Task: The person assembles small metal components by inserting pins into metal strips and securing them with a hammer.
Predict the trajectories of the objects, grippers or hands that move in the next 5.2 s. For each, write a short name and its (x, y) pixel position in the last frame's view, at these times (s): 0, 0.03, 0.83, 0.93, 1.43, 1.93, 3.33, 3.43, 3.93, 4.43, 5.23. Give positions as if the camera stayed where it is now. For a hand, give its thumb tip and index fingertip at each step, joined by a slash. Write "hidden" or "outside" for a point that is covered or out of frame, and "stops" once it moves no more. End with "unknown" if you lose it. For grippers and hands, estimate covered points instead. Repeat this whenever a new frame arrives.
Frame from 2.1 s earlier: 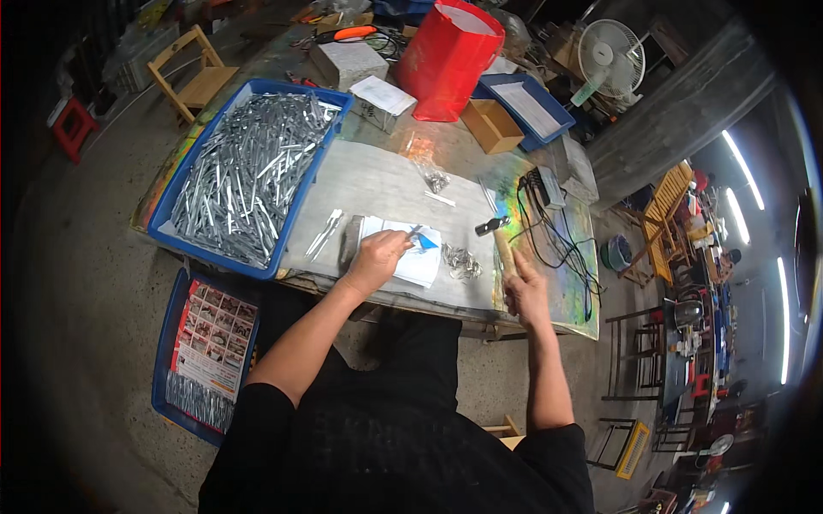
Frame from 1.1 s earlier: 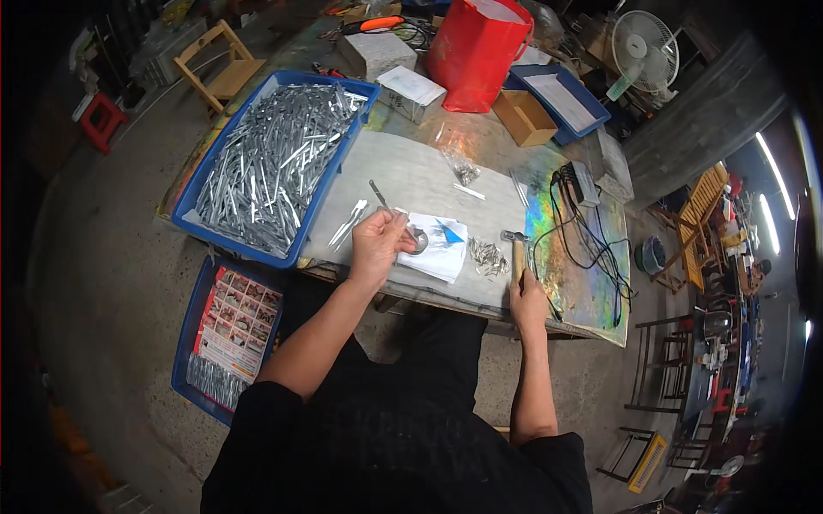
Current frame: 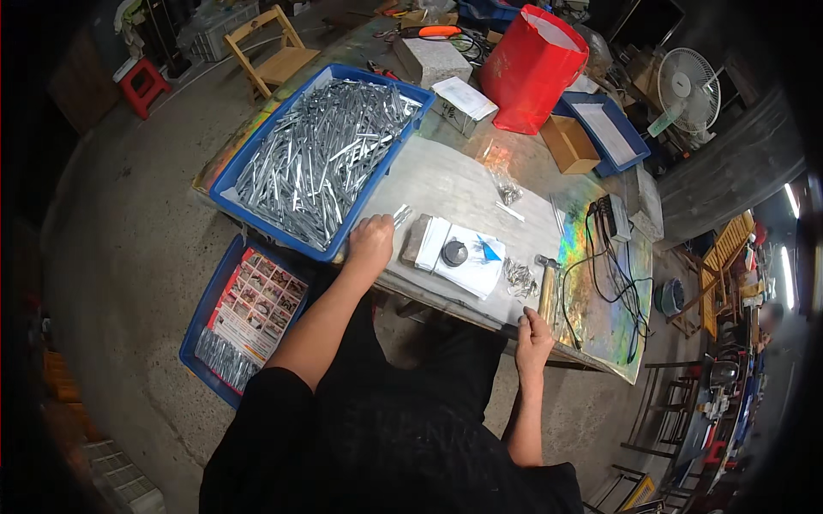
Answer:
flat metal strip: hidden hidden hidden hidden (314, 195) (382, 241) (433, 310) (434, 311) (437, 309) (438, 281) (436, 280)
small metal pin: hidden hidden hidden hidden hidden hidden hidden hidden (516, 280) (489, 302) (457, 311)
left hand: (389, 230)/(385, 229) (390, 230)/(385, 229) (320, 224)/(327, 215) (319, 223)/(329, 216) (318, 209)/(320, 211) (377, 249)/(378, 249) (430, 322)/(429, 322) (433, 322)/(430, 324) (438, 324)/(438, 326) (449, 299)/(450, 297) (446, 291)/(450, 292)
right hand: (527, 318)/(528, 308) (526, 318)/(528, 309) (514, 320)/(515, 311) (514, 320)/(516, 312) (510, 320)/(512, 311) (479, 313)/(479, 302) (509, 284)/(515, 286) (510, 285)/(516, 287) (513, 287)/(518, 281) (489, 307)/(493, 298) (459, 319)/(468, 308)

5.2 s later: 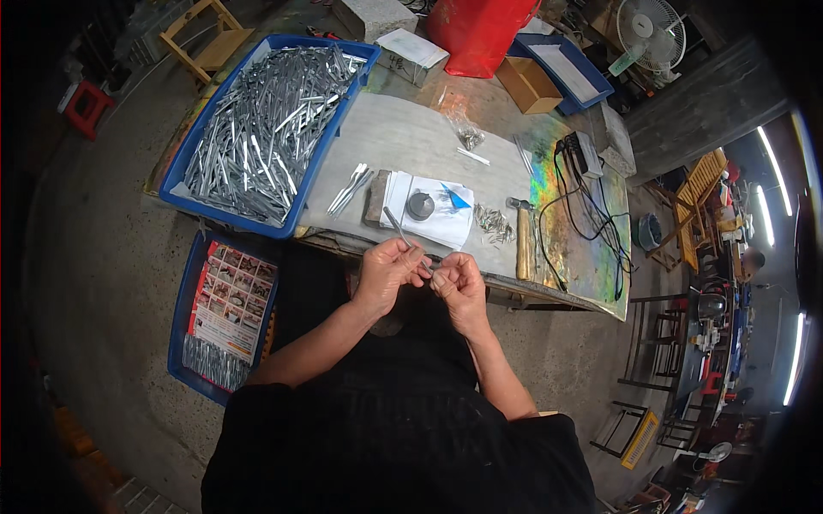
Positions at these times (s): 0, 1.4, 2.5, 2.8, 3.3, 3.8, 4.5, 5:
ball-peen hammer with wooden handle: (523, 234) (523, 234) (523, 234) (523, 234) (523, 234) (526, 232) (533, 207) (617, 169)
flat metal strip: (405, 238) (401, 242) (401, 243) (391, 194) (411, 183) (423, 187) (433, 200) (438, 197)
left hand: (418, 249)/(422, 249) (416, 249)/(417, 253) (407, 238)/(409, 244) (407, 201)/(409, 209) (422, 191)/(421, 199) (428, 197)/(426, 197) (429, 203)/(425, 202) (434, 203)/(431, 200)
right hand: (436, 276)/(443, 263) (431, 266)/(441, 253) (429, 259)/(441, 246) (442, 263)/(446, 251) (455, 273)/(455, 264) (526, 251)/(535, 243) (525, 252)/(531, 232) (603, 242)/(628, 187)

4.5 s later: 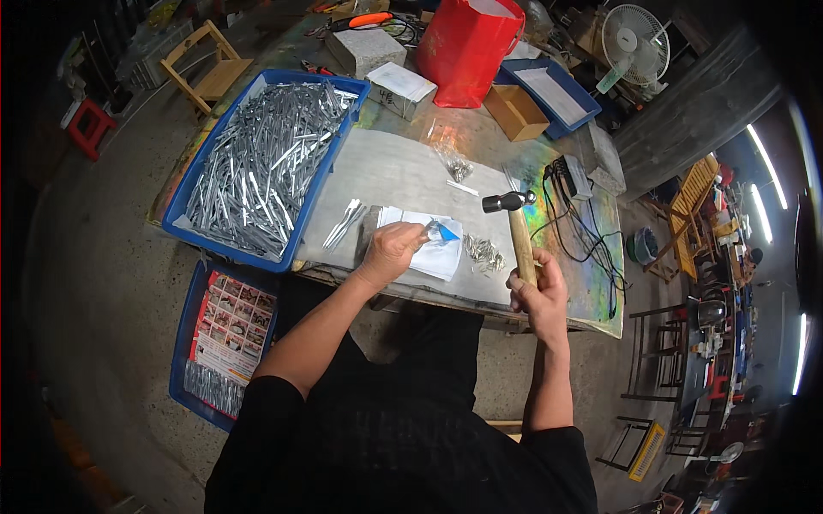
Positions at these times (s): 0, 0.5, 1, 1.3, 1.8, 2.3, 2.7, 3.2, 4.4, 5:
ball-peen hammer with wooden handle: (519, 236) (591, 198) (629, 188) (513, 208) (486, 229) (514, 239) (508, 246) (506, 255) stops
flat metal strip: (424, 233) (430, 230) (432, 229) (431, 230) (434, 228) (426, 224) (404, 210) (397, 234) (431, 284) (432, 289)
left hand: (421, 235)/(417, 235) (425, 235)/(423, 233) (427, 236)/(425, 233) (426, 239)/(422, 236) (426, 236)/(424, 233) (421, 232)/(417, 230) (413, 222)/(412, 227) (410, 249)/(410, 254) (438, 299)/(445, 287) (436, 307)/(443, 288)
right hand: (514, 280)/(519, 260) (581, 269)/(605, 215) (611, 259)/(638, 205) (541, 268)/(543, 218) (518, 277)/(517, 237) (514, 259)/(519, 242) (504, 264)/(508, 256) (529, 280)/(530, 281) (450, 297)/(447, 295) (443, 301)/(439, 299)

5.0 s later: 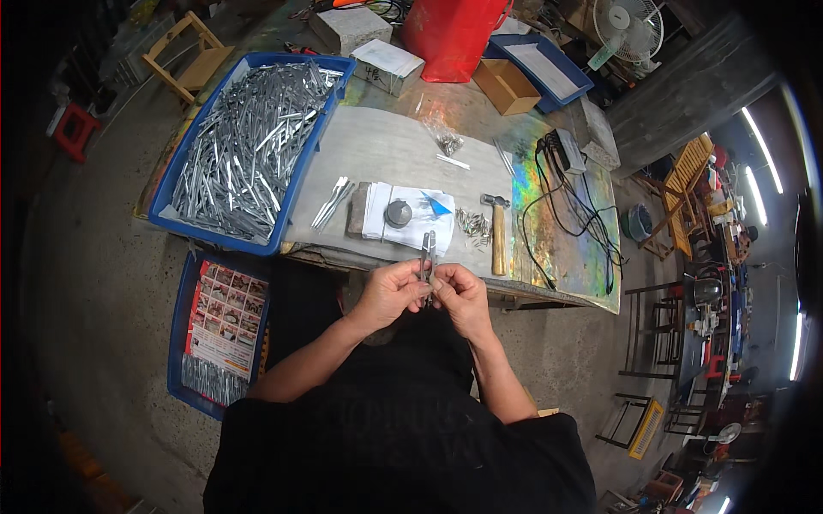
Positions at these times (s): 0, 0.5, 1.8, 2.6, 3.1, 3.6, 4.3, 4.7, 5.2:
flat metal strip: (423, 266) (425, 269) (421, 259) (428, 242) (440, 250) (418, 250) (330, 204) (337, 197) hidden
flat metal strip: (432, 266) (433, 269) (430, 258) (437, 244) (453, 252) (500, 245) (515, 238) stops
left hand: (428, 284)/(435, 265) (431, 285)/(437, 268) (429, 274)/(436, 258) (439, 259)/(444, 239) (449, 259)/(455, 240) (425, 266)/(431, 246) (334, 226)/(328, 222) (323, 209)/(323, 209) (316, 217)/(319, 211)
right hand: (436, 278)/(431, 276) (436, 280)/(432, 279) (431, 270)/(427, 267) (440, 252)/(436, 250) (454, 252)/(450, 250) (495, 252)/(492, 251) (518, 246)/(521, 244) (524, 253)/(526, 249) (520, 257)/(520, 253)

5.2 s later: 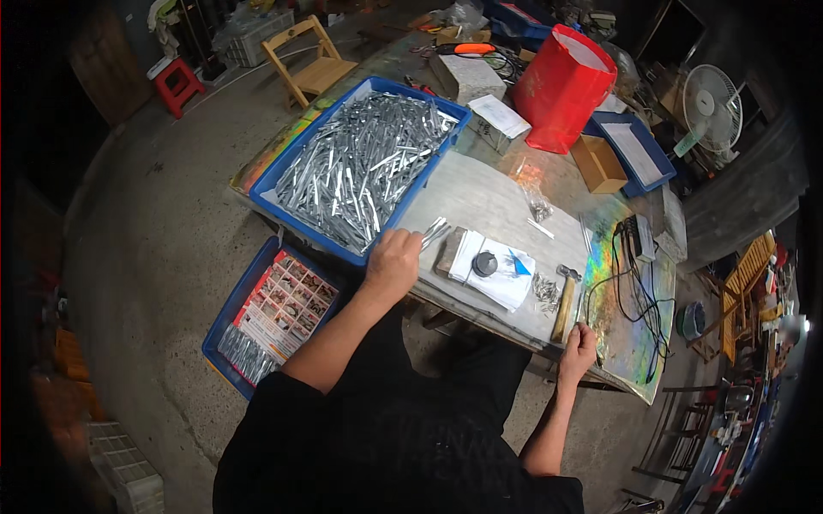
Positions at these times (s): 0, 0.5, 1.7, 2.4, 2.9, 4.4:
flat metal strip: hidden (360, 214) (472, 332) (469, 301) (468, 300) (462, 289)
small metal pin: hidden hidden hidden hidden (539, 297) (483, 314)
left hand: (410, 245)/(414, 240) (351, 222)/(354, 223) (469, 334)/(471, 326) (473, 300)/(474, 304) (476, 308)/(475, 305) (471, 295)/(474, 297)
right hand: (578, 328)/(579, 325) (564, 323)/(564, 319) (488, 336)/(484, 335) (541, 306)/(541, 306) (535, 308)/(537, 307) (487, 316)/(499, 311)

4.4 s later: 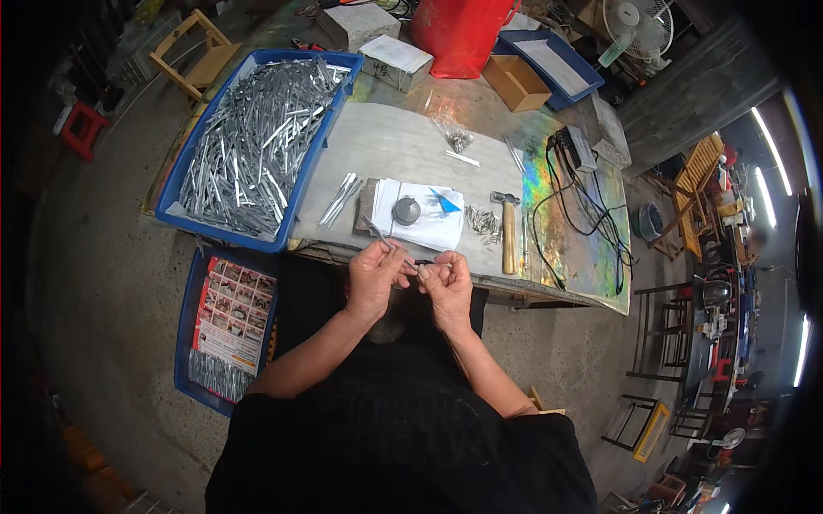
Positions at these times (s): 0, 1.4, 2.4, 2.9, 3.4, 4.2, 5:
ball-peen hammer with wooden handle: (508, 229) (508, 223) (500, 175) (586, 148) (571, 145) (529, 214) (517, 223)
flat metal strip: (390, 245) (405, 193) (424, 200) (426, 200) (425, 200) (422, 192) (374, 183)
left hand: (401, 249)/(405, 250) (410, 200)/(411, 201) (419, 207)/(418, 203) (420, 208)/(419, 204) (418, 207)/(419, 205) (422, 204)/(419, 200) (386, 185)/(391, 187)
right hand: (425, 267)/(437, 258) (506, 251)/(517, 240) (524, 236)/(529, 185) (589, 222)/(610, 162) (582, 216)/(598, 155) (532, 241)/(537, 220) (515, 246)/(522, 240)

